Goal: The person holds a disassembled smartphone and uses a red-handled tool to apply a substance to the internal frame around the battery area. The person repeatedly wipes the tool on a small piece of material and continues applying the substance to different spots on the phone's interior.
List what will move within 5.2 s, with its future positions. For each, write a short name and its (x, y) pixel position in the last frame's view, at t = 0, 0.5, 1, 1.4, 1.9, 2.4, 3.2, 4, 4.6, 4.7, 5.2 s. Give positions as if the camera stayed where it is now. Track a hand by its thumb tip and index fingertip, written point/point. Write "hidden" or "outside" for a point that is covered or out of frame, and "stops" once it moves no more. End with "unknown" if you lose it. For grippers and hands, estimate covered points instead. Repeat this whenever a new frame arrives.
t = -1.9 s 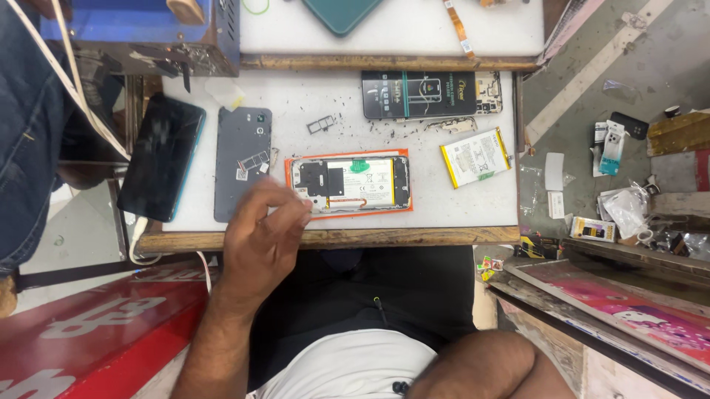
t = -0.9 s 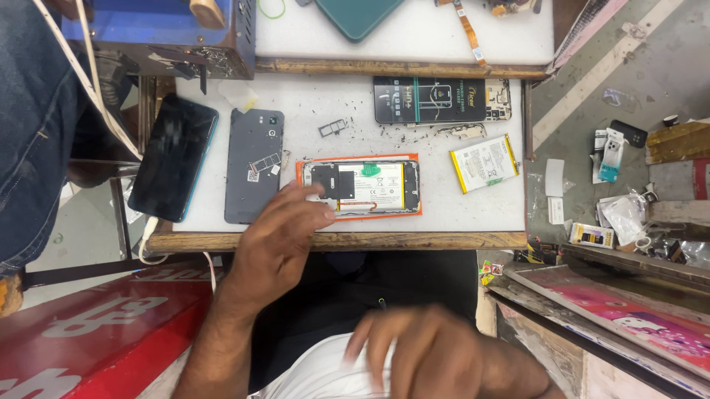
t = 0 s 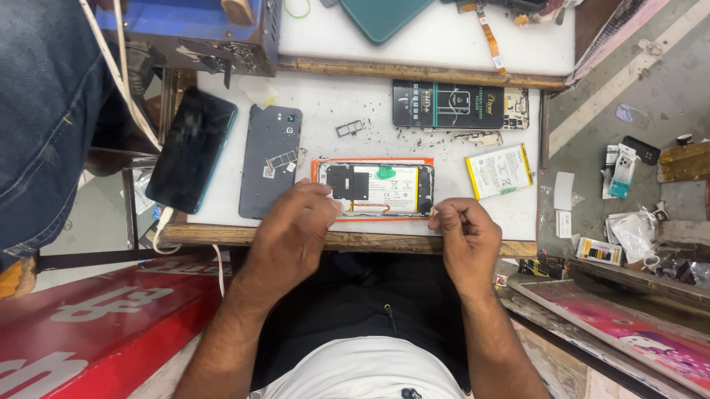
red-handled precision screwdriver: hidden (307, 209) (218, 193) (231, 193) (280, 180) (298, 172) stops
left hand: (340, 218)/(342, 204) (324, 214)/(305, 198) (233, 191)/(182, 170) (246, 190)/(189, 165) (290, 180)/(246, 147) (308, 169)/(268, 137) (305, 170)/(267, 138) stops
right hand: (446, 204)/(440, 208) (432, 207)/(447, 218) (438, 203)/(443, 195) (445, 203)/(441, 204) (448, 209)/(448, 234) (441, 211)/(447, 230) stops

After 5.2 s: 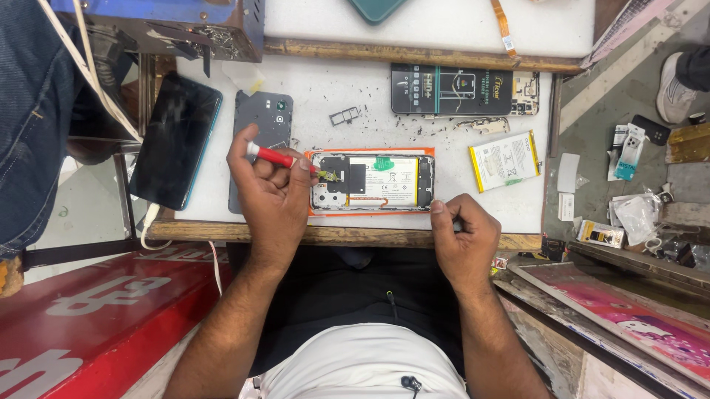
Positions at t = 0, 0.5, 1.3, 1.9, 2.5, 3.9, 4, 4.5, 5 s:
red-handled precision screwdriver: (291, 163) (287, 163) (286, 170) (297, 181) (302, 185) (323, 169) (327, 169) hidden hidden
left hand: (300, 163)/(256, 129) (298, 163)/(251, 131) (300, 167)/(252, 138) (316, 180)/(267, 160) (319, 182)/(278, 170) (333, 176)/(334, 144) (331, 171)/(338, 143) (343, 185)/(350, 159) (346, 182)/(351, 156)
right hand: (437, 201)/(445, 220) (435, 203)/(442, 222) (434, 204)/(442, 223) (433, 202)/(443, 220) (430, 203)/(439, 221) outside (608, 366)/(580, 354) (568, 219)/(545, 193) (293, 275)/(290, 230)

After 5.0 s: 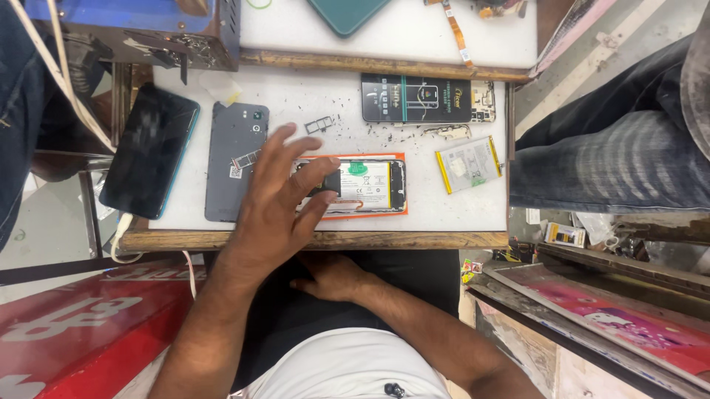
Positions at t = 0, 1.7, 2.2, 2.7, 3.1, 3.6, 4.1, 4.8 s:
red-handled precision screwdriver: hidden (180, 177) (188, 164) (199, 173) (270, 198) (295, 208) (305, 216) (305, 217)
left hand: (323, 188)/(327, 163) (199, 162)/(121, 131) (207, 149)/(136, 115) (219, 168)/(146, 139) (290, 204)/(230, 168) (312, 213)/(264, 180) (323, 217)/(289, 199) (322, 217)/(288, 199)
right hand: (273, 286)/(269, 240) (328, 191)/(297, 172) (292, 220)/(294, 201) (309, 294)/(295, 296) (330, 218)/(330, 191) (338, 216)/(335, 204) stops

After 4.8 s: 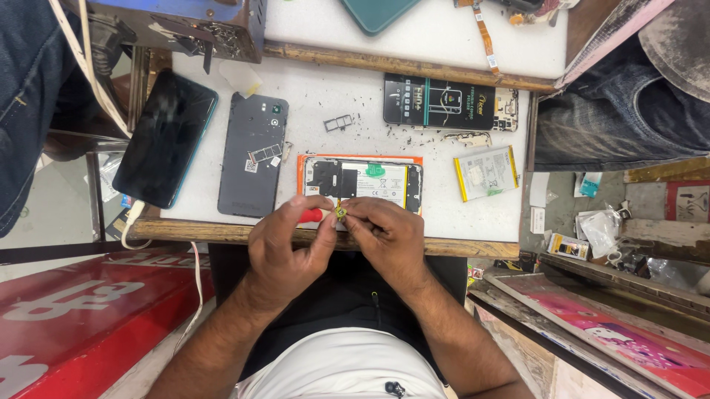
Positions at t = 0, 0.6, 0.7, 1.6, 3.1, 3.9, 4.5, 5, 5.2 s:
red-handled precision screwdriver: (317, 215) (310, 210) (311, 210) (270, 212) (281, 198) (268, 181) (266, 185) stops
left hand: (333, 215)/(303, 197) (327, 214)/(287, 185) (328, 214)/(287, 183) (285, 209)/(241, 186) (295, 197)/(248, 168) (282, 182)/(228, 143) (281, 185)/(227, 150) (282, 186)/(228, 153) (283, 189)/(229, 156)
right hand: (346, 217)/(347, 206) (348, 217)/(349, 210) (347, 217)/(349, 211) (351, 223)/(358, 223) (367, 223)/(363, 227) stops

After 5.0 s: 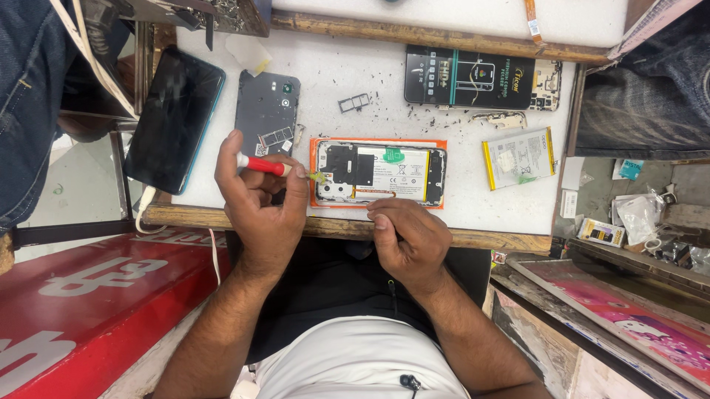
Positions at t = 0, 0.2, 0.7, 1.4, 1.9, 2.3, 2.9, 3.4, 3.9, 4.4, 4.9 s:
red-handled precision screwdriver: (280, 168) (280, 171) (282, 171) (305, 182) (293, 179) (314, 185) hidden hidden hidden hidden hidden
left hand: (296, 170)/(239, 136) (297, 173)/(240, 139) (298, 173)/(243, 140) (325, 178)/(302, 162) (309, 177)/(260, 151) (337, 194)/(317, 176) (329, 195)/(338, 175) (326, 197)/(339, 177) (322, 195)/(334, 173) (333, 204)/(348, 180) (338, 202)/(342, 181)
right hand: (380, 210)/(376, 215) (380, 211)/(376, 216) (380, 210)/(376, 215) (470, 206)/(454, 203) (454, 201)/(446, 200) (460, 204)/(450, 202) (476, 200)/(459, 200) (464, 195)/(452, 188) (473, 194)/(467, 173) (468, 195)/(460, 179) (467, 195)/(459, 181)

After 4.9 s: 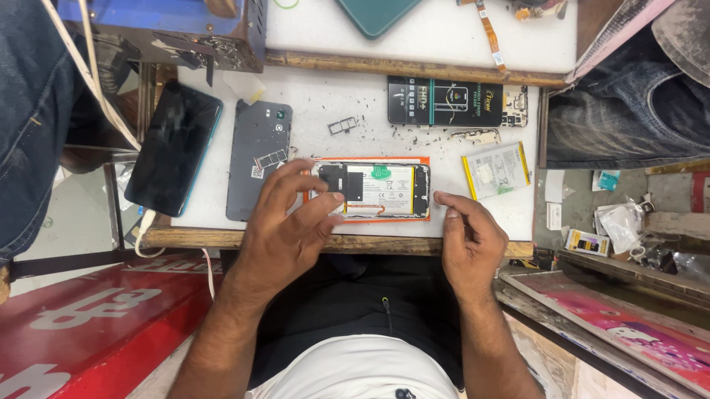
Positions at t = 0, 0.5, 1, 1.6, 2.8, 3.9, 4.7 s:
red-handled precision screwdriver: hidden (225, 160) (230, 163) (244, 175) (367, 191) (360, 181) (375, 231)
left hand: (331, 219)/(334, 197) (242, 163)/(185, 136) (245, 164)/(195, 134) (262, 183)/(201, 151) (374, 201)/(355, 156) (369, 191)/(343, 146) (387, 241)/(343, 207)
right hand: (454, 209)/(445, 195) (455, 207)/(447, 194) (454, 208)/(446, 197) (441, 210)/(438, 195) (440, 216)/(427, 192) (412, 213)/(413, 198) (438, 232)/(423, 235)

